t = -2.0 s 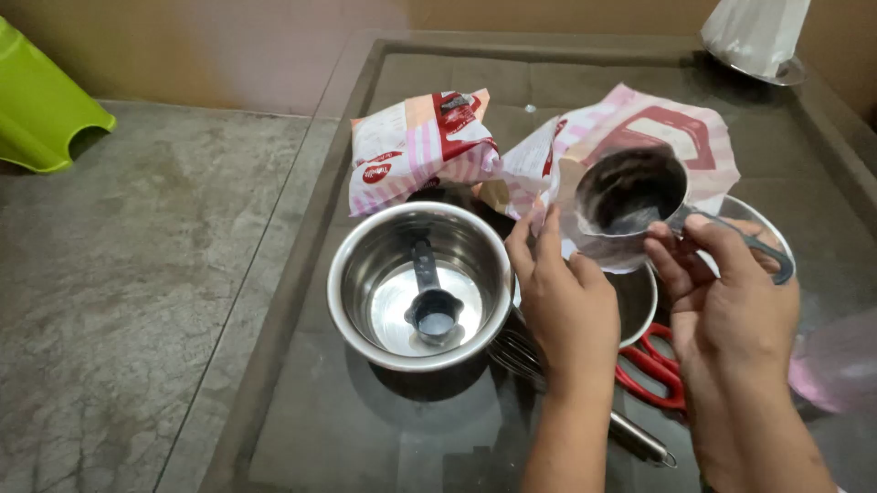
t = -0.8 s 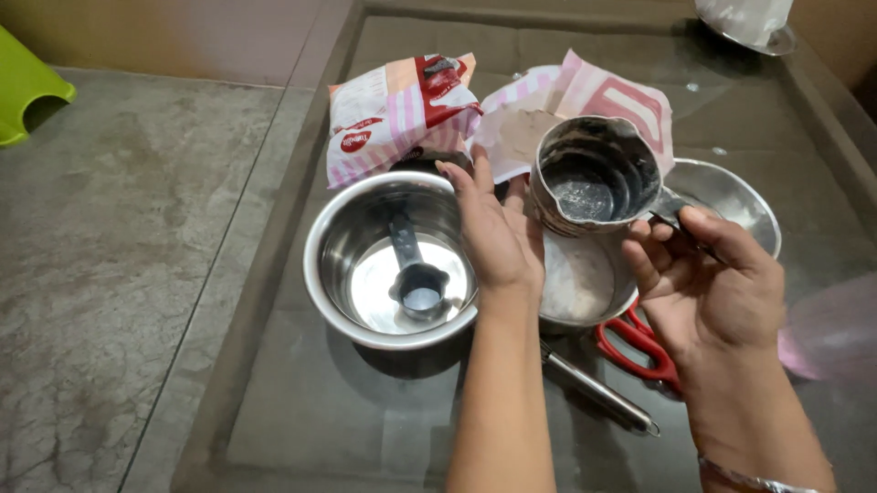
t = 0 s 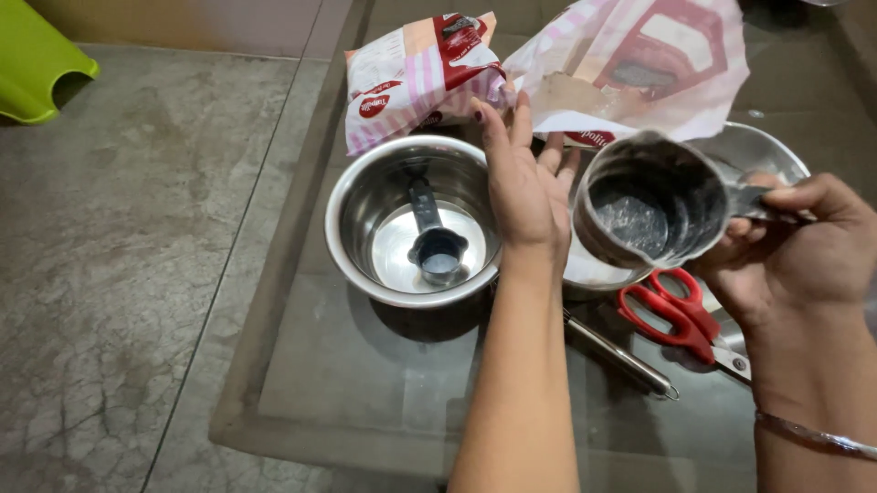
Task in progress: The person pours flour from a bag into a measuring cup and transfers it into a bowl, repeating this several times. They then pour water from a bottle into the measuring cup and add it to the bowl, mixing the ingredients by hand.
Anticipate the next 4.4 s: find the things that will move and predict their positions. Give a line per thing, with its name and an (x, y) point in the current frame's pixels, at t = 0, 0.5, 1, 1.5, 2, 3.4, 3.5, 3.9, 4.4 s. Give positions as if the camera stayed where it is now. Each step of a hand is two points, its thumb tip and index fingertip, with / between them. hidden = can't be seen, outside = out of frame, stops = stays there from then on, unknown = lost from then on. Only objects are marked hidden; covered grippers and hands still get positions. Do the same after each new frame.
black measuring cup with handle: (651, 201) (594, 195) (611, 201) (614, 204) (621, 209) stops
open pink-striped flour bag: (623, 71) (655, 61) (686, 63) (703, 61) (672, 72) outside outside outside outside
left hand: (474, 120)/(495, 97) (480, 80)/(496, 40) (496, 50)/(575, 0) (458, 50)/outside (494, 32)/(537, 8) outside outside outside outside
right hand: (782, 198)/(778, 200) (685, 202)/(672, 207) (626, 222)/(637, 206) (685, 173)/(814, 106) (764, 133)/(787, 129) outside (859, 20)/(866, 14) outside outside

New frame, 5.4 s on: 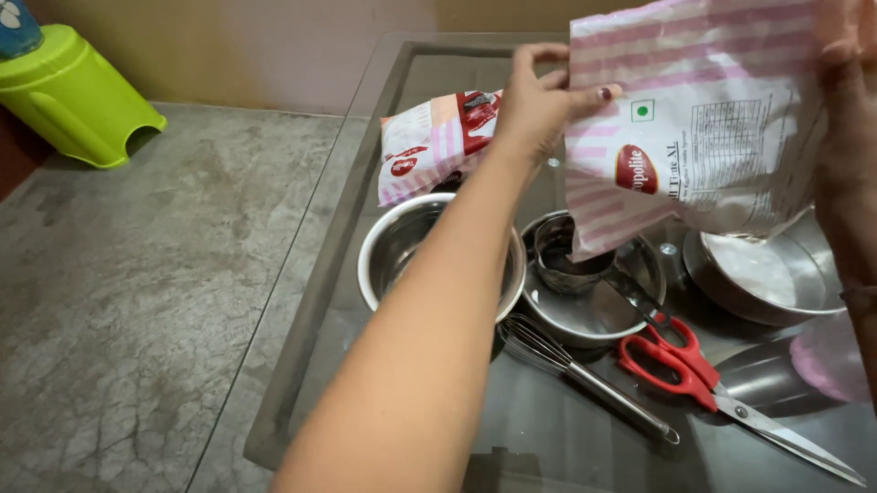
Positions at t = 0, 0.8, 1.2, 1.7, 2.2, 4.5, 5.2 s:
open pink-striped flour bag: (692, 123) (666, 150) (659, 153) (655, 152) (650, 152) (644, 136) (656, 147)
left hand: (616, 93)/(569, 55) (572, 172)/(568, 154) (569, 195)/(542, 165) (545, 189)/(509, 178) (551, 188)/(509, 178) (561, 184)/(519, 167) (556, 188)/(524, 163)
right hand: (821, 65)/(807, 26) (720, 83)/(752, 60) (699, 84)/(740, 49) (719, 128)/(740, 62) (748, 167)/(743, 150) unknown

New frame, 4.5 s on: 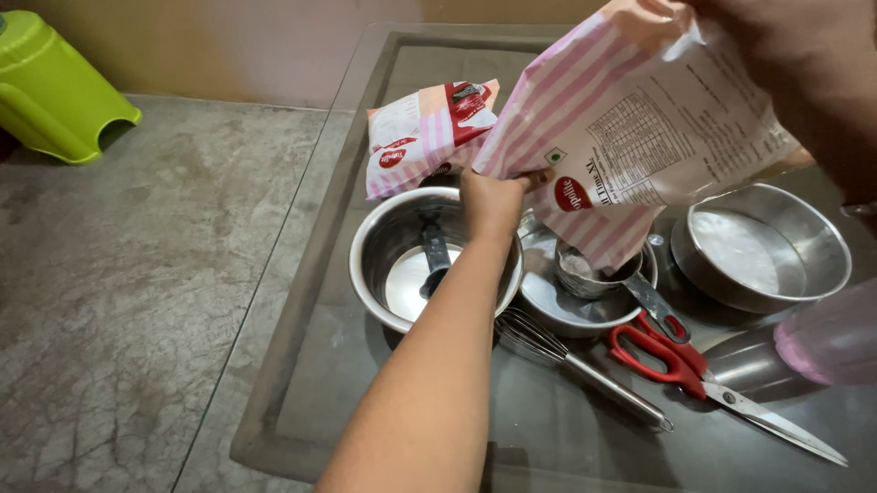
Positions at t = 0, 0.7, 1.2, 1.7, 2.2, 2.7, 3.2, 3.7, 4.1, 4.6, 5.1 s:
open pink-striped flour bag: (633, 126) (645, 136) (640, 131) (640, 110) (639, 98) (637, 102) (639, 103) (646, 102) (643, 106) (680, 109) (738, 88)
left hand: (551, 174)/(508, 157) (546, 178)/(514, 153) (546, 175)/(501, 143) (545, 171)/(509, 160) (538, 167)/(500, 161) (542, 169)/(507, 168) (540, 173)/(506, 173) (545, 175)/(510, 175) (544, 174)/(511, 175) (568, 147)/(544, 133) (652, 68)/(634, 58)

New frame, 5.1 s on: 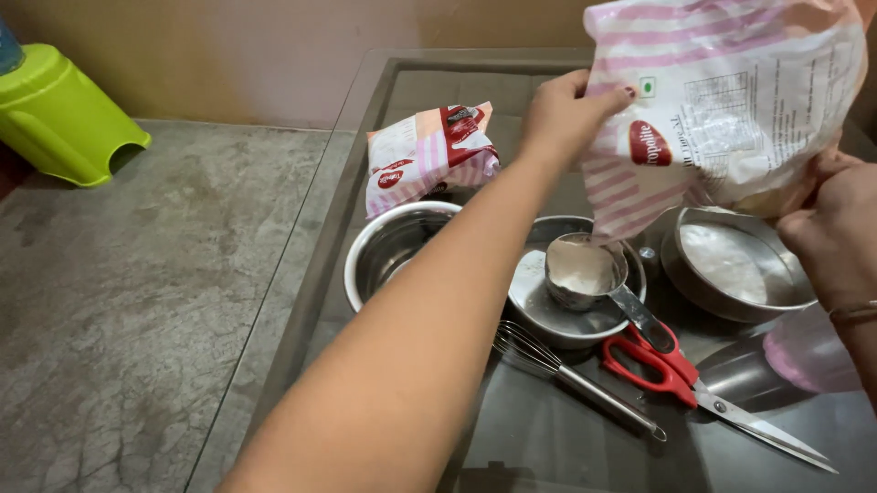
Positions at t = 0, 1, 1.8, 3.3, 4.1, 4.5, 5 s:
open pink-striped flour bag: (713, 112) (663, 94) (637, 108) (591, 168) (543, 170) stops
left hand: (630, 95)/(615, 85) (614, 74)/outside (619, 97)/(618, 90) (564, 122)/(563, 115) outside outside (645, 64)/(644, 3)
right hand: (804, 153)/(776, 144) (699, 188)/(675, 188) (655, 118)/(689, 41) (606, 149)/(604, 113) outside outside (670, 77)/(651, 28)

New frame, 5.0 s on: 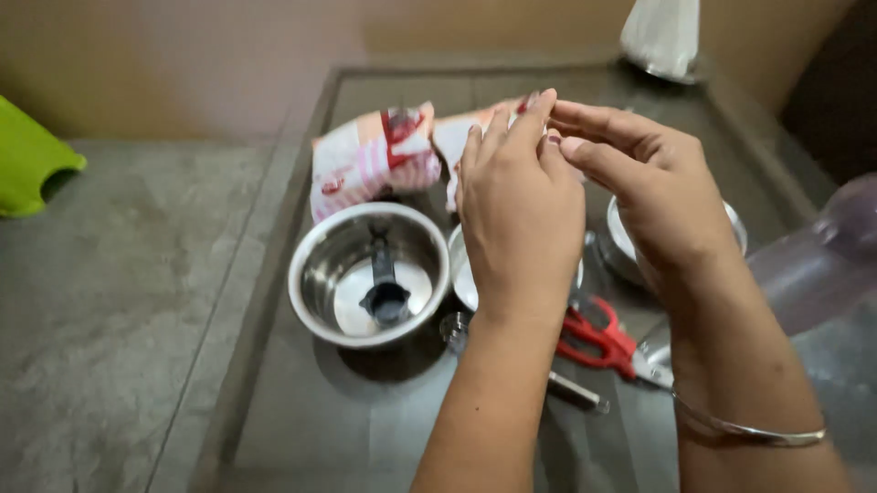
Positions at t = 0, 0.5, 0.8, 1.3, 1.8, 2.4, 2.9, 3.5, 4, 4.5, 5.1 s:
black measuring cup with handle: (542, 304) (542, 304) (525, 287) (519, 295) (511, 302) (475, 324) stops
open pink-striped flour bag: (473, 137) (473, 137) (473, 137) (473, 137) (473, 137) (473, 137) (483, 216) (471, 225) (513, 194) (475, 236) (424, 283)
left hand: (553, 135)/(548, 88) (484, 215)/(481, 197) (415, 238)/(445, 220) (401, 258)/(429, 236) (405, 256)/(445, 234) (411, 252)/(455, 228) (411, 249)/(456, 225) (420, 244)/(462, 224) (478, 246)/(480, 229) (502, 253)/(474, 238) (467, 283)/(451, 250)
right hand: (573, 144)/(556, 105) (552, 268)/(572, 242) (549, 326)/(579, 296) (564, 324)/(577, 302) (568, 325)/(581, 294) (562, 286)/(587, 254) (573, 251)/(558, 180) (555, 177)/(556, 179) (627, 119)/(620, 117) (668, 123)/(671, 123) (669, 207)/(640, 200)

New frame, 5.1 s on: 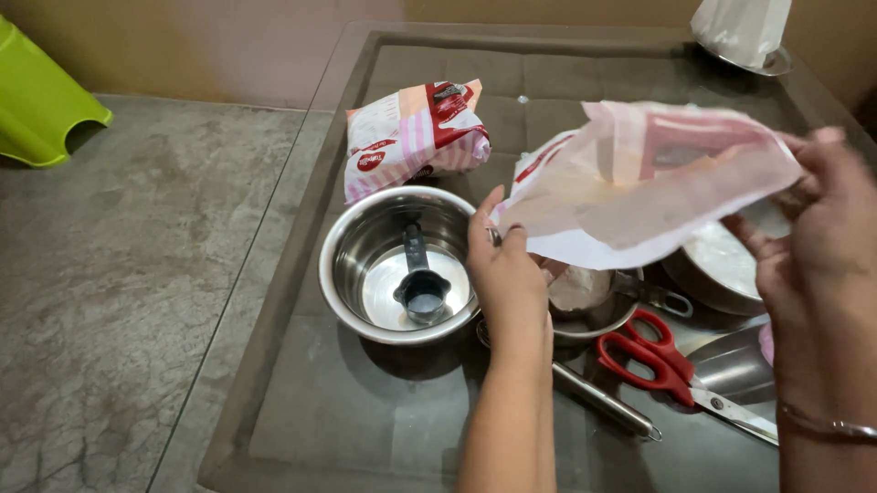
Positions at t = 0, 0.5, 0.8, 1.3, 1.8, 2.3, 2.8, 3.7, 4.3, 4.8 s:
open pink-striped flour bag: (644, 181) (647, 181) (632, 209) (592, 210) (595, 202) (625, 168) (639, 119) (639, 118) (637, 111) (639, 128)
left hand: (523, 229)/(505, 188) (520, 230)/(528, 191) (531, 224)/(544, 185) (568, 181)/(502, 187) (529, 196)/(497, 181) (569, 167)/(545, 136) (553, 122)/(537, 96) (495, 177)/(491, 150) (489, 177)/(483, 168) (485, 179)/(480, 180)
right hand: (813, 144)/(761, 137) (758, 130)/(707, 142) (697, 196)/(676, 196) (655, 227)/(643, 206) (682, 212)/(661, 202) (727, 171)/(717, 145) (745, 137)/(760, 109) (801, 68)/(771, 76) outside outside

